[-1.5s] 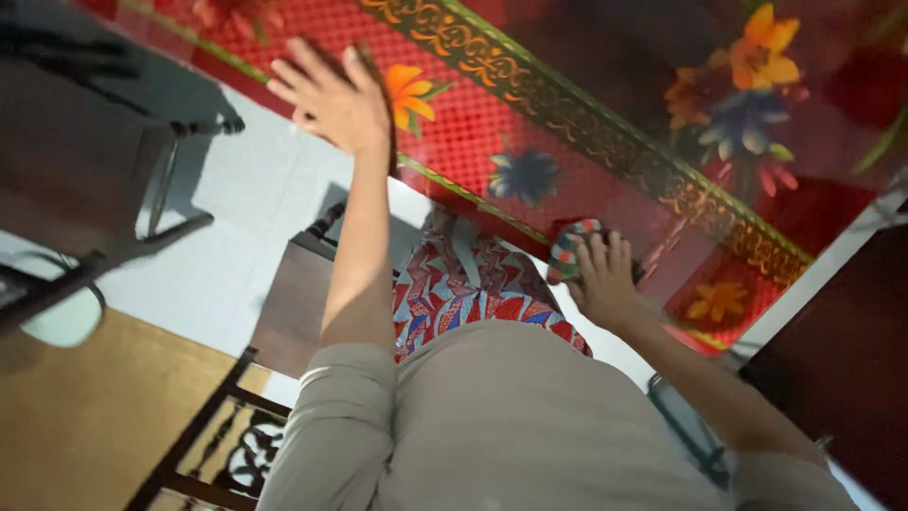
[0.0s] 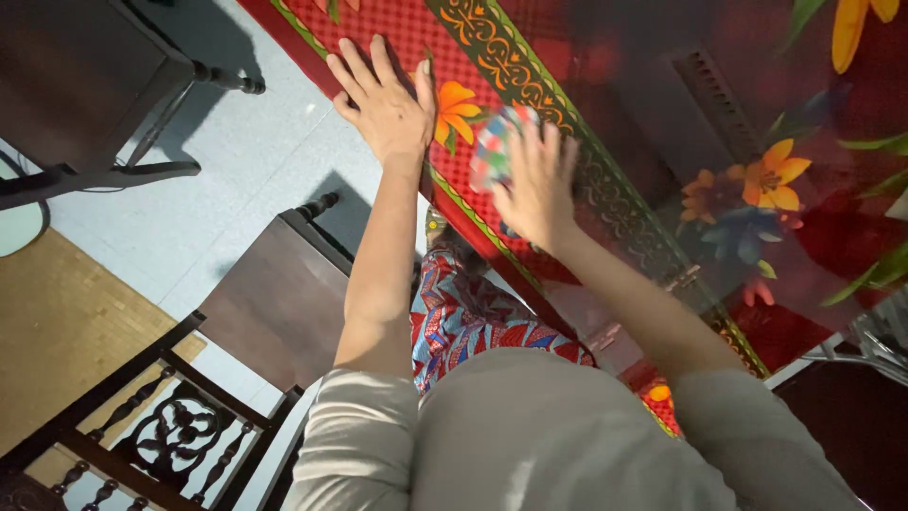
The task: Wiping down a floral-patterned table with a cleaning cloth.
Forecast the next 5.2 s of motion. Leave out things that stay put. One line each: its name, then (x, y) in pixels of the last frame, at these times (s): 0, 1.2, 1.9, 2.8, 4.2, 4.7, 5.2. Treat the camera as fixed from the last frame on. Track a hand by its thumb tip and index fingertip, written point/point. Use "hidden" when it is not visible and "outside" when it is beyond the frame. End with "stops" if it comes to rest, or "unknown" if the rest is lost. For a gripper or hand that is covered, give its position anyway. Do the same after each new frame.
multicolored checkered cleaning cloth: (504, 148) (683, 173) (604, 66) (660, 27) (781, 17) outside outside
left hand: (422, 64)/(373, 35) (436, 65)/(382, 36) (430, 77)/(373, 55) (436, 86)/(380, 64) (456, 86)/(399, 56) (434, 78)/(386, 46) (783, 6)/outside
right hand: (498, 191)/(518, 132) (650, 200)/(711, 160) (581, 112)/(619, 51) (621, 77)/(691, 16) (740, 52)/(780, 32) (637, 32)/(639, 7) (899, 64)/outside

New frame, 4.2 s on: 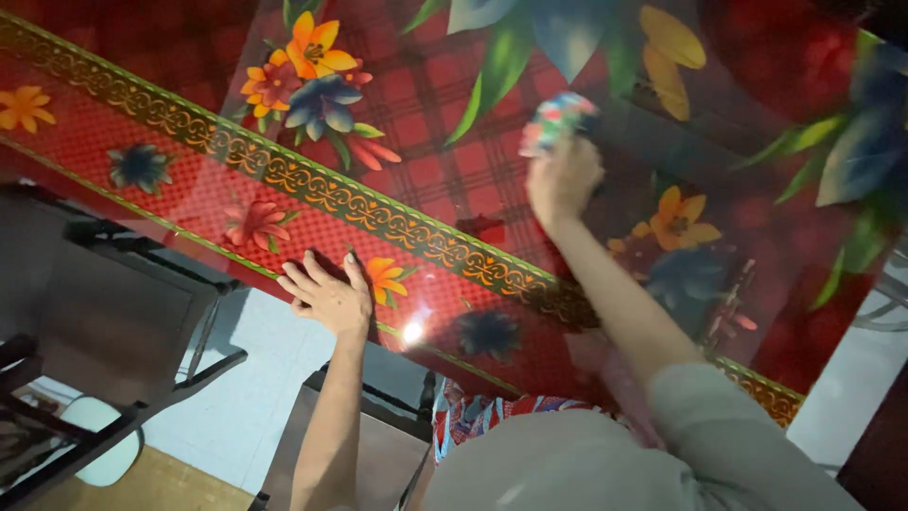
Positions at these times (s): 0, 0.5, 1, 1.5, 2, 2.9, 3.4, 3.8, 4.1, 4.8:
multicolored checkered cleaning cloth: (558, 125) (412, 167) (497, 106) (579, 88) outside (603, 43) outside (615, 65) (652, 93) outside
left hand: (351, 258)/(305, 254) (339, 257)/(296, 251) (555, 118)/(524, 79) (617, 154)/(628, 92) outside (625, 112)/(638, 51) outside (648, 130)/(654, 64) (659, 161)/(689, 110) outside
right hand: (546, 155)/(564, 133) (452, 178)/(447, 163) (684, 109)/(706, 97) (695, 125)/(719, 117) (702, 121)/(727, 113) (698, 122)/(724, 116) (693, 120)/(723, 109) (695, 119)/(724, 113) (699, 120)/(728, 113) (703, 113)/(733, 104)

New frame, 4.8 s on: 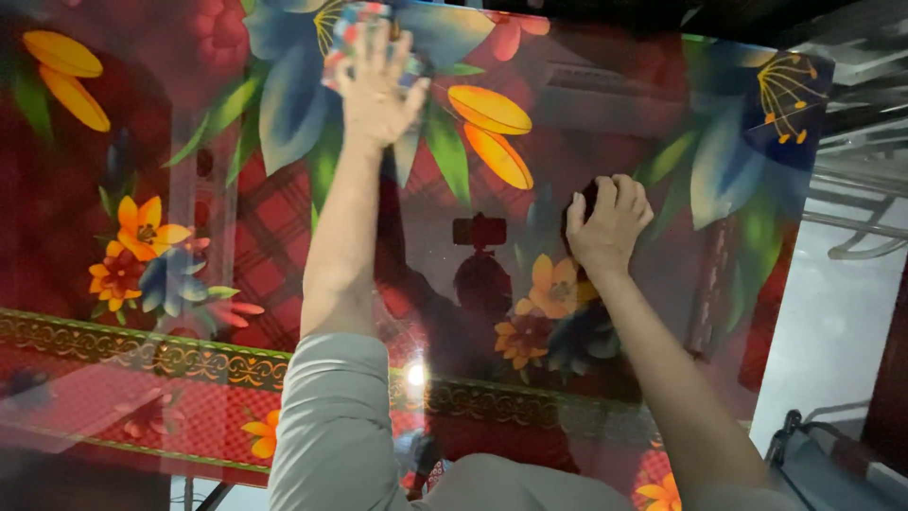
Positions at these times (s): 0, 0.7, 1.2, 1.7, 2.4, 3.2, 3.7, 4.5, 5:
multicolored checkered cleaning cloth: (367, 47) (492, 193) (526, 93) (371, 26) (466, 229) (334, 210) (304, 175) (311, 207) (389, 251)
left hand: (427, 87)/(407, 34) (541, 234)/(526, 184) (566, 155)/(574, 101) (429, 58)/(408, 6) (526, 283)/(502, 228) (303, 327)/(255, 305) (293, 336)/(247, 315) (296, 326)/(254, 307) (293, 335)/(253, 317)
right hand: (580, 196)/(600, 180) (581, 196)/(601, 178) (585, 191)/(604, 175) (581, 191)/(601, 173) (576, 186)/(594, 171) (311, 219)/(310, 180) (276, 181)/(281, 139) (281, 203)/(304, 164) (380, 261)/(382, 221)

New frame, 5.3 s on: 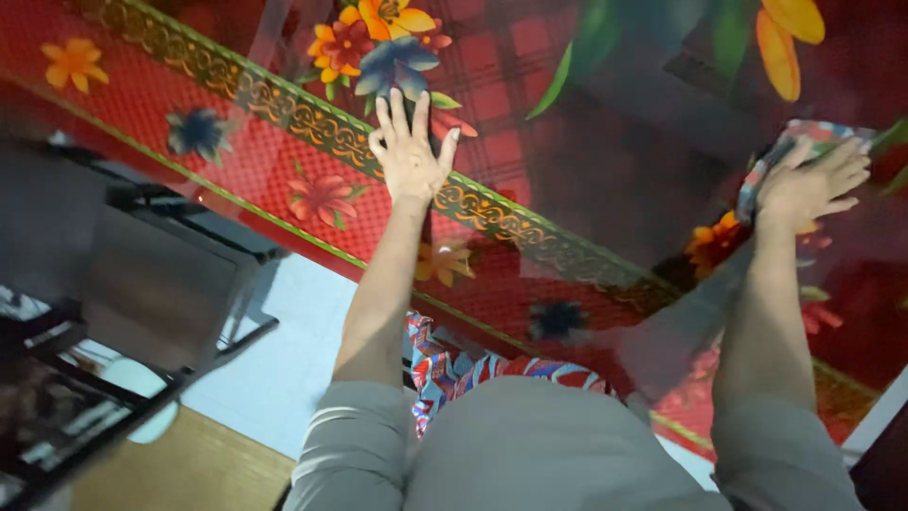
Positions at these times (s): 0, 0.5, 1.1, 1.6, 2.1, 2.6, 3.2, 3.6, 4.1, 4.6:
multicolored checkered cleaning cloth: (803, 159) (700, 194) (664, 231) (755, 300) (547, 157) (695, 289) (543, 188) (601, 250) (678, 326) (481, 226)
left hand: (460, 134)/(426, 93) (571, 211)/(553, 168) (551, 224)/(553, 187) (399, 121)/(375, 83) (401, 128)/(374, 94) stops
right hand: (803, 135)/(858, 139) (691, 177)/(741, 182) (641, 233)/(685, 207) (756, 283)/(791, 308) (514, 167)/(564, 145) (678, 283)/(726, 284) (510, 202)/(559, 185) (570, 260)/(613, 246) (660, 320)/(698, 327) (459, 250)/(491, 219)

